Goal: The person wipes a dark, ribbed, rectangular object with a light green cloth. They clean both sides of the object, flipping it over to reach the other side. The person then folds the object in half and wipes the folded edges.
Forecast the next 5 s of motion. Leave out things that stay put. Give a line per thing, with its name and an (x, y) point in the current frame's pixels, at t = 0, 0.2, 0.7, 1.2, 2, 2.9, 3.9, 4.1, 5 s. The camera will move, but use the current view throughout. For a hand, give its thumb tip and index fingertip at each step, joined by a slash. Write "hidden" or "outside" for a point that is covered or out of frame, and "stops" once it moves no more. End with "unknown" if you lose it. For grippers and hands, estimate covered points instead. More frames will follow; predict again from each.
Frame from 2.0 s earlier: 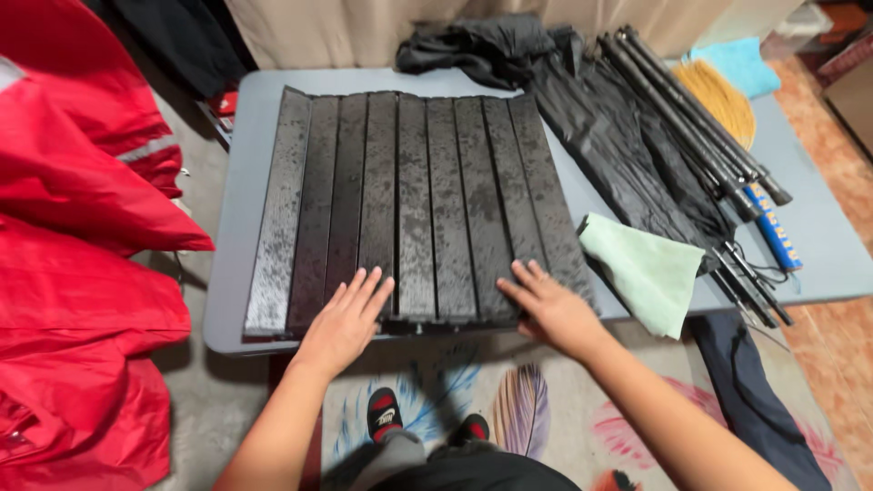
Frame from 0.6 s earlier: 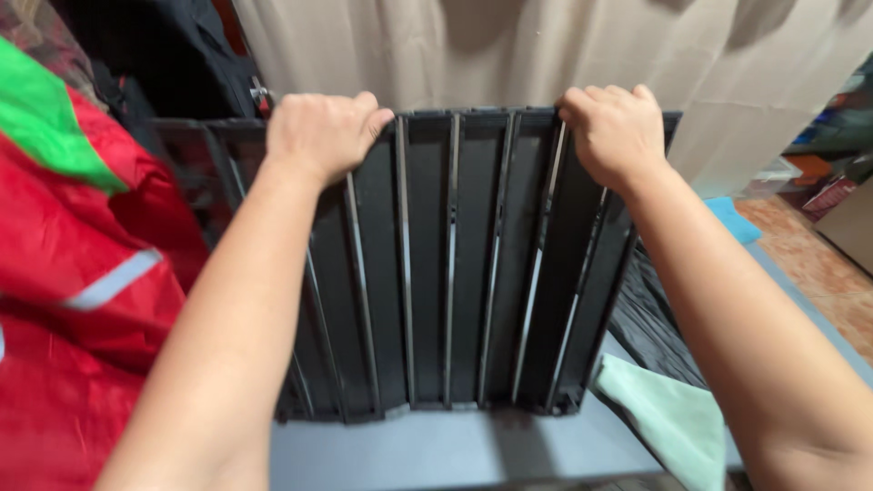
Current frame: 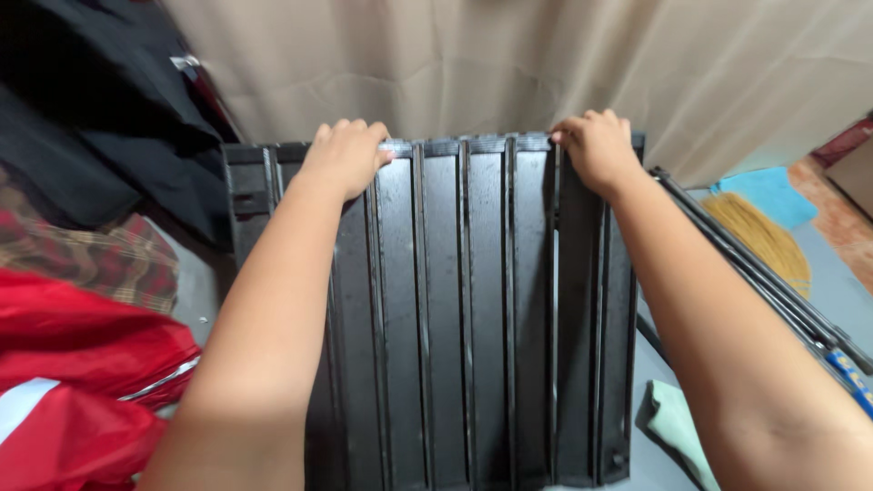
black slatted folding tabletop: (439, 314) (439, 335) (426, 355) (418, 390) stops
light green cloth: (679, 430) (679, 430) (679, 430) (679, 430) (679, 430) (718, 490) outside (589, 482) (381, 397)
left hand: (393, 150)/(382, 142) (388, 184)/(378, 173) (370, 227)/(362, 226) (394, 256)/(377, 229) (451, 426)/(437, 382) outside outside outside/(573, 471) outside
right hand: (555, 135)/(554, 135) (528, 166)/(527, 164) (483, 209)/(487, 206) (461, 247)/(467, 212) (465, 420)/(472, 368) outside outside/(707, 451) outside/(572, 479) (337, 462)/(299, 443)

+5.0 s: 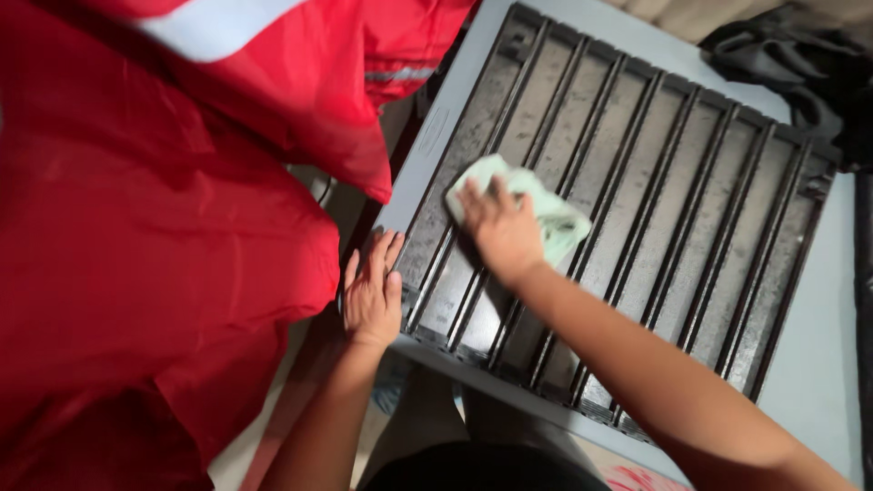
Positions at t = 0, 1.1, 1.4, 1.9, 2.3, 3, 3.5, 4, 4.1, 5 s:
light green cloth: (516, 209) (473, 218) (474, 211) (469, 242) (532, 143) (543, 87) (513, 110) (532, 132) (504, 175) (534, 206)
left hand: (396, 271)/(389, 234) (389, 271)/(378, 233) (390, 274)/(379, 234) (400, 274)/(390, 235) (424, 232)/(414, 193) (434, 209)/(432, 168) (436, 209)/(431, 169) (436, 200)/(429, 160) (436, 198)/(433, 163) (430, 206)/(443, 181)
right hand: (480, 227)/(462, 189) (438, 244)/(411, 204) (451, 216)/(433, 188) (459, 266)/(412, 241) (519, 160)/(497, 117) (537, 75)/(523, 34) (497, 121)/(468, 81) (513, 148)/(494, 123) (480, 192)/(465, 167) (510, 218)/(488, 184)

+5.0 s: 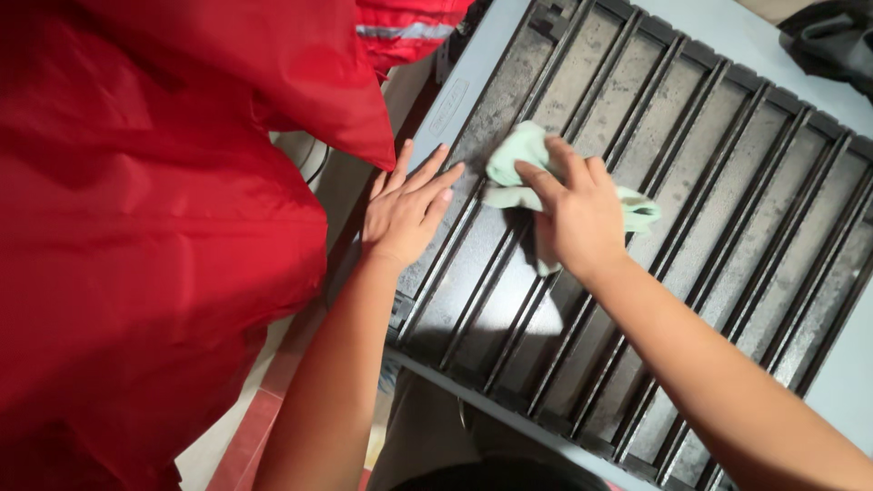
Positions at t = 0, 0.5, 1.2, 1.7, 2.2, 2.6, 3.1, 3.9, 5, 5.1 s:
light green cloth: (552, 188) (501, 287) (520, 227) (448, 316) (420, 373) (437, 401) (503, 312) (561, 237) (605, 129) (614, 71)
left hand: (445, 193)/(461, 164) (442, 191)/(452, 154) (426, 190)/(433, 160) (365, 309)/(375, 276) (354, 318)/(378, 298) (386, 312)/(394, 293) (412, 291)/(380, 265) (483, 243)/(480, 191) (523, 184)/(531, 133) (523, 184)/(532, 134)
right hand: (538, 213)/(516, 174) (502, 288)/(473, 268) (526, 244)/(515, 205) (460, 348)/(421, 310) (425, 400)/(393, 376) (439, 387)/(410, 375) (510, 315)/(488, 281) (565, 225)/(546, 203) (598, 103)/(576, 87) (625, 61)/(607, 31)

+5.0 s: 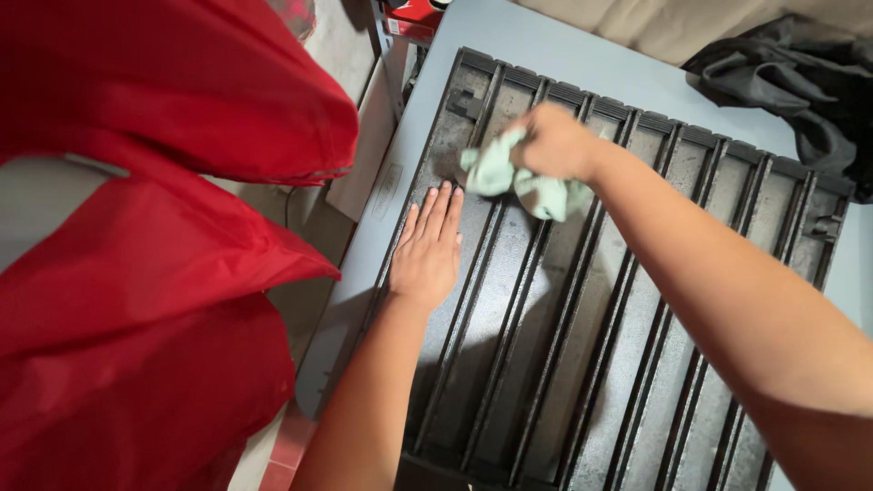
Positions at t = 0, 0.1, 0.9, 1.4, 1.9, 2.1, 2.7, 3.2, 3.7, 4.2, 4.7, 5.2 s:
light green cloth: (525, 175) (519, 123) (521, 162) (541, 200) (558, 180) (526, 258) (529, 287) (497, 443) (533, 489) (544, 481) outside outside
left hand: (459, 237)/(455, 190) (458, 238)/(456, 191) (452, 233)/(456, 187) (450, 234)/(455, 187) (448, 233)/(460, 186) (448, 233)/(467, 189) (460, 236)/(475, 196) (480, 251)/(485, 204) (512, 295)/(530, 258) (520, 328)/(528, 289) (514, 320)/(522, 279) (522, 307)/(542, 279)
right hand: (512, 153)/(492, 140) (526, 114)/(506, 89) (525, 140)/(497, 121) (537, 225)/(520, 179) (547, 197)/(524, 149) (517, 288)/(492, 241) (515, 311)/(490, 269) (507, 434)/(488, 419) outside/(500, 471) outside/(507, 480) outside outside

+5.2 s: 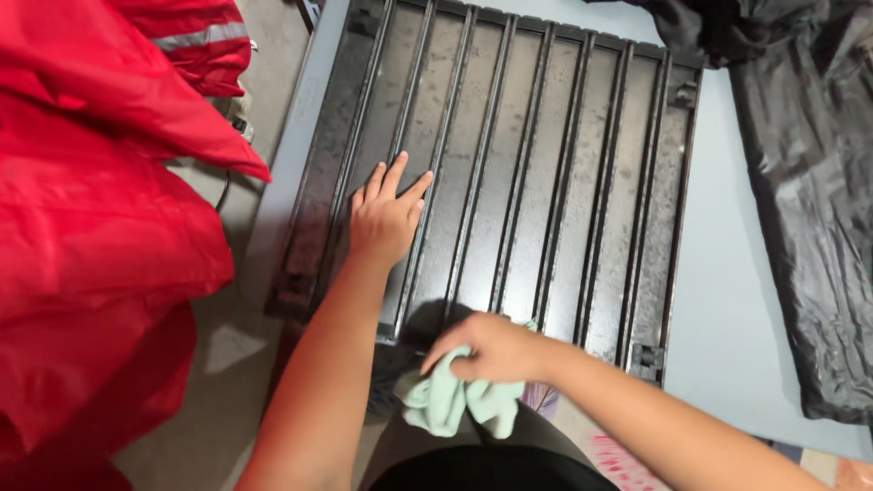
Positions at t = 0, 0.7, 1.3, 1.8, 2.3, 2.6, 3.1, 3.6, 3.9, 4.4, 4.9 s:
light green cloth: (461, 393) (470, 259) (486, 127) (480, 107) (456, 110) (451, 62) (501, 83) (523, 43) (510, 126) (514, 103) (501, 200)
left hand: (422, 204)/(431, 172) (424, 134)/(437, 94) (423, 125)/(428, 80) (421, 126)/(421, 74) (420, 123)/(404, 55) (418, 116)/(403, 51) (434, 121)/(439, 70) (450, 118)/(453, 73) (442, 122)/(457, 77) (442, 122)/(461, 81) (434, 142)/(438, 98)
right hand: (464, 365)/(428, 357) (460, 234)/(443, 225) (480, 101)/(463, 93) (466, 81)/(468, 76) (435, 73)/(444, 71) (438, 88)/(422, 40) (474, 116)/(470, 69) (515, 68)/(509, 10) (505, 152)/(486, 116) (501, 130)/(490, 75) (513, 200)/(499, 169)

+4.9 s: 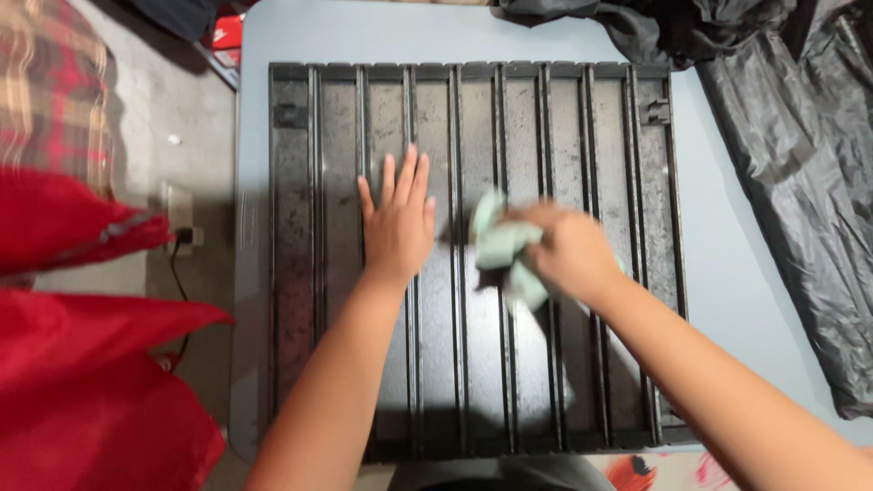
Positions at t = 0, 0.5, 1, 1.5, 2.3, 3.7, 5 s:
light green cloth: (516, 252) (522, 368) (529, 389) (533, 448) (496, 467) (479, 391) (574, 349)
left hand: (429, 200)/(424, 155) (432, 297)/(427, 252) (436, 370)/(419, 332) (433, 394)/(415, 358) (409, 384)/(409, 349) (427, 387)/(419, 345) (505, 300)/(506, 253)
right hand: (529, 250)/(506, 219) (526, 388)/(491, 375) (530, 418)/(493, 390) (542, 469)/(501, 465) outside/(455, 489) (489, 411)/(451, 383) (595, 380)/(564, 345)

